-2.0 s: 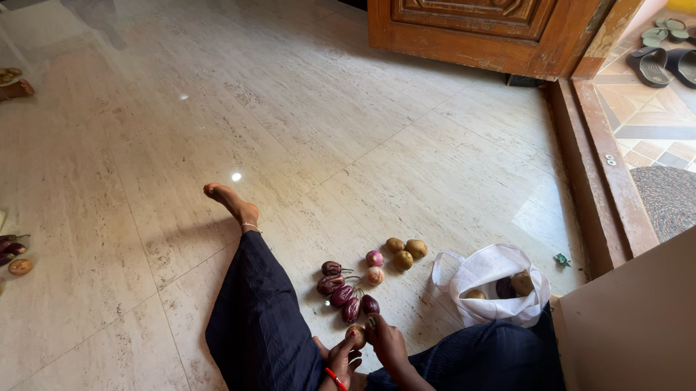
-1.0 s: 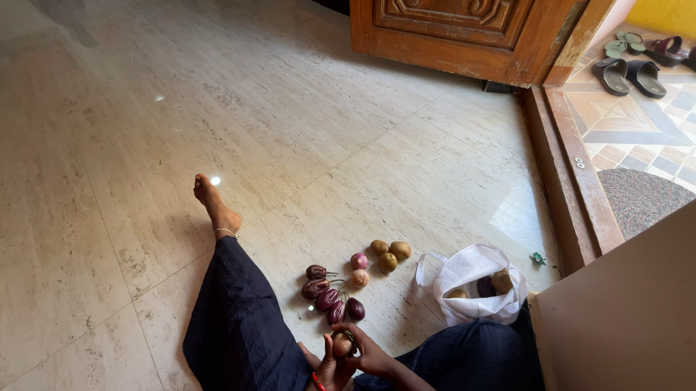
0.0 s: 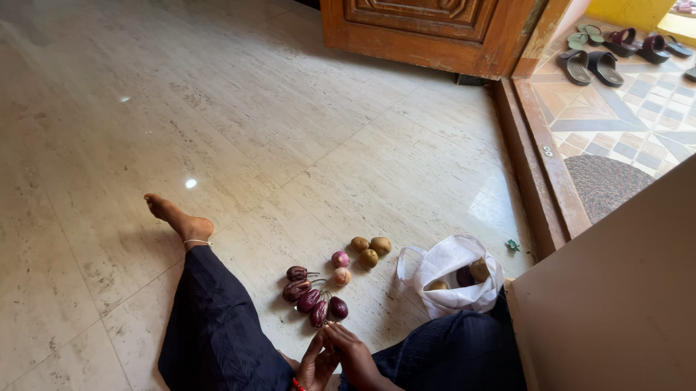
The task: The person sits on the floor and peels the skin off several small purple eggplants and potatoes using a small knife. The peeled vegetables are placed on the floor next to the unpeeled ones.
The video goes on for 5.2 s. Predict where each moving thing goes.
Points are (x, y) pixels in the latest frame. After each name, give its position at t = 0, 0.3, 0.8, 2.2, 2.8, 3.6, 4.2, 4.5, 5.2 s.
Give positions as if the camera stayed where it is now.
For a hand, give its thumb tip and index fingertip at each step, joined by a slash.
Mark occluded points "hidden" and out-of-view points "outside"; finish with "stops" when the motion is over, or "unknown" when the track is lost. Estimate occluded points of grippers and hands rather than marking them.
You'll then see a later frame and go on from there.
small dark green cloth: (327, 324) (327, 328) (327, 334) hidden (312, 333) (317, 339) (342, 329) (345, 330) (320, 329)
left hand: (317, 332)/(326, 324) (313, 334)/(328, 329) (308, 335)/(319, 328) (314, 325)/(325, 324) (293, 334)/(317, 326) (298, 333)/(317, 332) (319, 330)/(324, 325) (318, 333)/(323, 323) (313, 329)/(321, 324)
right hand: (338, 351)/(325, 327) (335, 346)/(328, 322) (343, 367)/(321, 338) (336, 355)/(320, 337) (325, 362)/(310, 339) (328, 363)/(311, 346) (342, 333)/(339, 319) (347, 335)/(341, 318) (331, 352)/(316, 336)

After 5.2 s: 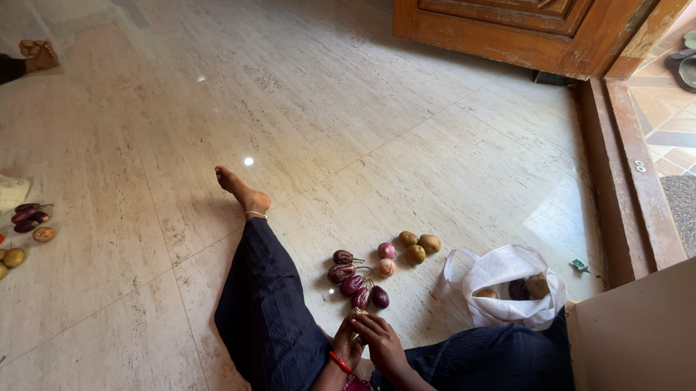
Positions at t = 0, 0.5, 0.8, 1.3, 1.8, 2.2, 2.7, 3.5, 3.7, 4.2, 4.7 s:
small dark green cloth: (358, 313) (368, 314) (363, 322) (371, 325) (362, 333) (370, 325) (357, 310) (363, 325) (365, 326) (373, 321) (365, 324)
left hand: (350, 312)/(359, 308) (359, 318)/(359, 304) (359, 317)/(359, 305) (351, 312)/(351, 304) (352, 313)/(361, 311) (350, 313)/(355, 310) (347, 313)/(355, 302) (353, 312)/(345, 306) (357, 314)/(353, 306) (366, 324)/(359, 313) (358, 317)/(350, 312)
right hand: (366, 337)/(353, 319) (366, 330)/(359, 309) (367, 330)/(360, 309) (371, 332)/(367, 311) (368, 337)/(357, 316) (370, 331)/(366, 309) (366, 340)/(353, 318) (367, 333)/(362, 315) stops

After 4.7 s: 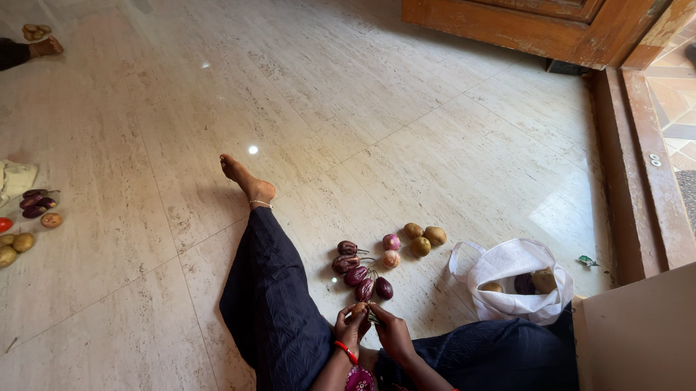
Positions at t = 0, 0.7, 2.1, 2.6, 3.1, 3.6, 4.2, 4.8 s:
small dark green cloth: (371, 315) (380, 309) (386, 309) (384, 309) (368, 301) (369, 312) (373, 300) (387, 313)
left hand: (364, 307)/(356, 302) (371, 317)/(353, 298) (365, 310)/(365, 303) (362, 309)/(362, 308) (356, 308)/(363, 303) (345, 320)/(354, 317) (342, 308)/(357, 308) (378, 310)/(364, 291)
right hand: (376, 322)/(370, 301) (377, 312)/(373, 310) (377, 311)/(377, 299) (382, 312)/(378, 296) (382, 326)/(367, 301) (381, 338)/(367, 312) (388, 328)/(371, 303) (372, 320)/(380, 291)

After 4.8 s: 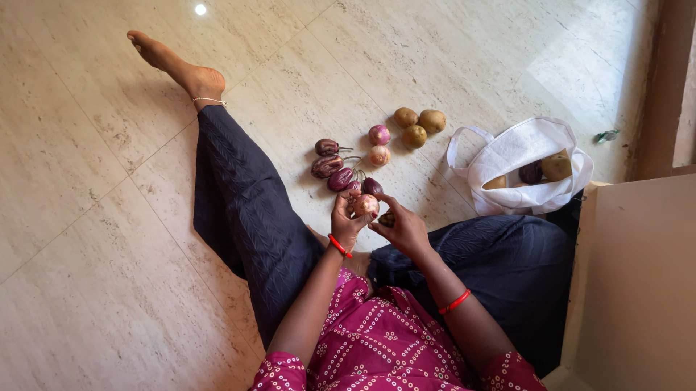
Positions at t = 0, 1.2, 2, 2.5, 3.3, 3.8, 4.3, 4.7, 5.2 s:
pale pinkish-brown onion: (367, 206) (396, 164) (400, 168) stops
yellow-brown potato: (496, 182) (496, 182) (496, 182) (496, 182) (496, 182) (475, 197) (449, 215) (423, 233) (371, 230)
small dark green cloth: (386, 219) (404, 174) (417, 176) (438, 190) (578, 161) (523, 193) (469, 224) (427, 248) (409, 232)
dark purple eggplant: (372, 188) hidden (370, 181) (369, 186) (366, 190) (365, 191) (357, 192) stops
striped purple eggplant: (351, 190) hidden hidden (352, 186) (346, 181) (348, 179) (341, 180) stops
left hand: (375, 215)/(359, 194) (382, 197)/(387, 188) (376, 201)/(380, 183) (371, 195)/(377, 191) (358, 202)/(373, 194) (356, 210)/(380, 190) (384, 225)/(383, 205) (370, 231)/(386, 225) (358, 224)/(369, 209)
right hand: (369, 228)/(377, 196) (390, 178)/(400, 153) (406, 176)/(420, 149) (427, 193)/(438, 162) (569, 152)/(579, 148) (504, 177)/(514, 168) (513, 176)/(535, 158) (406, 245)/(423, 216) (411, 233)/(418, 210)

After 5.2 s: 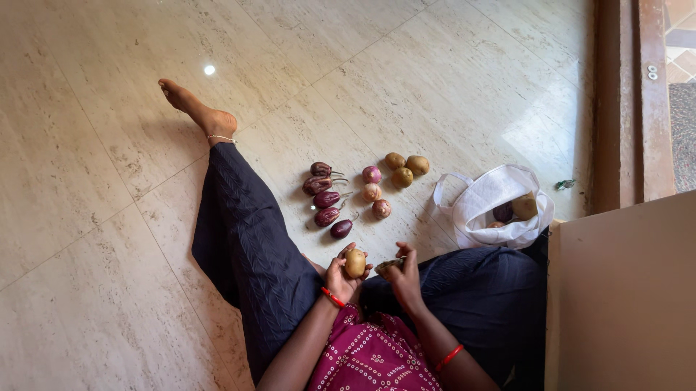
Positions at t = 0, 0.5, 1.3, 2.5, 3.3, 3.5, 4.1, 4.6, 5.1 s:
yellow-brown potato: (355, 263) (358, 264) (365, 265) (351, 252) (349, 254) (349, 253) (355, 256) (354, 249) (352, 248)
small dark green cloth: (389, 265) (342, 262) (369, 246) (361, 247) (359, 249) (360, 249) (360, 246) (363, 247) (354, 238)
left hand: (343, 257)/(353, 244) (330, 244)/(348, 244) (358, 256)/(368, 257) (342, 245)/(345, 243) (346, 251)/(348, 241) (340, 248)/(347, 243) (356, 256)/(354, 245) (351, 247)/(351, 240) (350, 251)/(353, 240)
right hand: (391, 266)/(398, 244) (345, 286)/(332, 267) (366, 242)/(363, 246) (368, 263)/(362, 235) (371, 265)/(361, 240) (368, 265)/(363, 241) (367, 259)/(359, 242) (367, 261)/(365, 238) (359, 258)/(354, 235)

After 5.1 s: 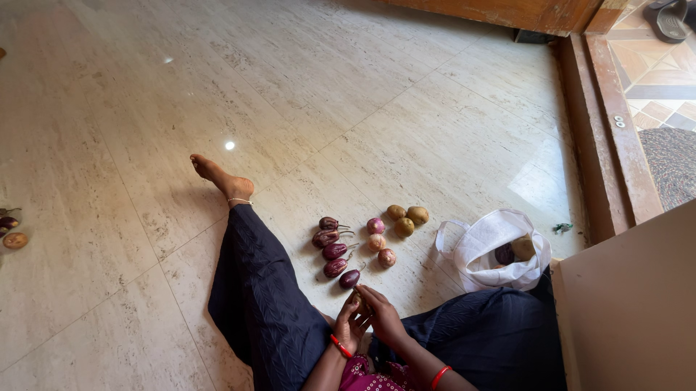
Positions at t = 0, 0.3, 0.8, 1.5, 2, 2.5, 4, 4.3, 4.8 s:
small dark green cloth: (358, 289) (363, 297) (358, 300) (363, 304) (367, 306) (356, 293) (359, 300) (367, 311) (371, 303)
left hand: (355, 303)/(358, 292) (346, 296)/(349, 290) (360, 303)/(362, 296) (350, 300)/(354, 293) (340, 297)/(349, 293) (353, 299)/(359, 293) (355, 296)/(360, 298) (345, 294)/(362, 300) (354, 299)/(362, 298)
right hand: (364, 309)/(358, 286) (368, 310)/(363, 288) (369, 316)/(357, 296) (373, 321)/(356, 298) (376, 316)/(363, 292) (367, 317)/(355, 294) (368, 318)/(358, 295) (354, 325)/(356, 295) (369, 317)/(370, 284)

